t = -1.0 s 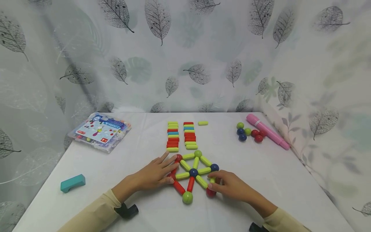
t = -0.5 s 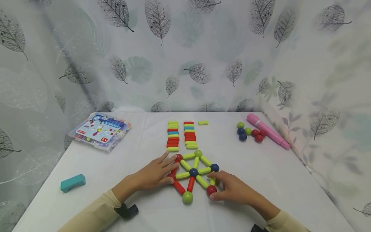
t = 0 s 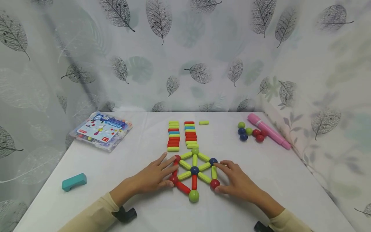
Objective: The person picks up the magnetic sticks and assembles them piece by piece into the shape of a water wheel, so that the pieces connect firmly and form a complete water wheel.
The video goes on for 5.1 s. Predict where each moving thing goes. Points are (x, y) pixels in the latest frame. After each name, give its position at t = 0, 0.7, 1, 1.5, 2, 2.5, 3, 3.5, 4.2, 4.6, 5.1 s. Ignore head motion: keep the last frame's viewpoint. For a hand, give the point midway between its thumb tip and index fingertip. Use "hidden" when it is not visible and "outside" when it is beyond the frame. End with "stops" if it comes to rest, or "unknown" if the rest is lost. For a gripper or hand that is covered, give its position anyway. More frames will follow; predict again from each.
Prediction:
yellow-green magnetic stick: (204, 123) (204, 123) (204, 123) (204, 123) (204, 123) (204, 123) (204, 123) (204, 123) (203, 122) (209, 129) (219, 158)
left hand: (178, 177) (179, 188) (179, 190) (179, 190) (180, 173) (177, 183) (177, 178) (177, 172) stops
right hand: (215, 177) (220, 166) (220, 164) (219, 162) (213, 178) (219, 168) (218, 155) (208, 121) (207, 124) (212, 131) (222, 160)

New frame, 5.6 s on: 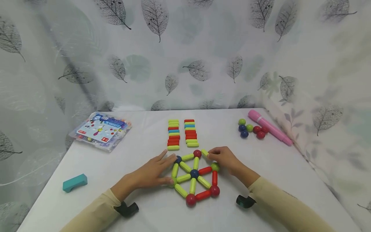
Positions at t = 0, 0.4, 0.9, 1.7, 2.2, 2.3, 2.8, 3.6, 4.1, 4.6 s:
yellow-green magnetic stick: (205, 153) (206, 158) (206, 158) (206, 161) stops
yellow-green magnetic stick: (193, 145) (193, 145) (193, 145) (193, 145) (193, 145) (193, 145) (193, 145) (192, 145) (192, 146) (202, 152)
right hand: (209, 155) (210, 160) (209, 160) (209, 158) (213, 163) (214, 163) (214, 159) (195, 142) (195, 147) (201, 153)

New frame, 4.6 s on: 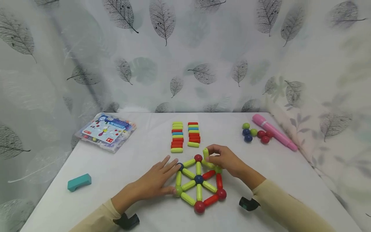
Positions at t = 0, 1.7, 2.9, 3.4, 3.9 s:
yellow-green magnetic stick: (206, 155) (199, 174) stops
dark blue magnetic ball: (248, 138) (240, 136) (199, 167) stops
right hand: (205, 156) (239, 138) (201, 144) (197, 147) (200, 147)

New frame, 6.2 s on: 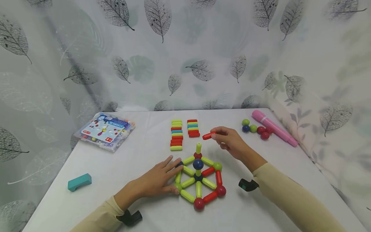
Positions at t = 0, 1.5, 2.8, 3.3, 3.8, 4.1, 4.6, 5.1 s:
red magnetic stick: (208, 136) (199, 153) (199, 150) (199, 151) (199, 151) (197, 150) (192, 150) (192, 150)
red magnetic ball: (265, 135) (265, 135) (265, 135) (265, 135) (233, 133) (214, 132) (192, 138) (191, 141)
right hand: (212, 134) (200, 144) (204, 141) (268, 130) (259, 131) (218, 130) (195, 137) (195, 139)

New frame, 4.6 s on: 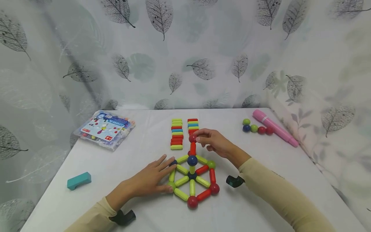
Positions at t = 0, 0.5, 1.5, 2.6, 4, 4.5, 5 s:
yellow-green magnetic stick: (177, 148) (177, 148) (179, 147) (174, 154) (172, 157) stops
right hand: (196, 137) (195, 139) (217, 152) (215, 157) (209, 175) (209, 176) (208, 179)

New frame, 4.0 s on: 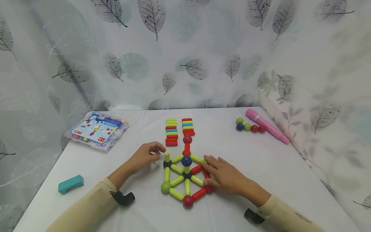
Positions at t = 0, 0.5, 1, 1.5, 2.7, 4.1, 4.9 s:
yellow-green magnetic stick: (197, 159) (197, 159) (197, 159) (197, 159) (197, 159) (200, 180) (201, 178)
red magnetic stick: (187, 149) (187, 149) (187, 149) (187, 149) (187, 149) (198, 157) (197, 157)
red magnetic ball: (187, 140) (187, 140) (187, 140) (187, 140) (187, 140) (210, 155) (209, 155)
red magnetic stick: (172, 144) (171, 144) (165, 141) (173, 155) (175, 154) (188, 148) (188, 148)
left hand: (165, 153) (172, 145) (165, 143) (171, 155) (168, 172) (168, 158) (167, 171)

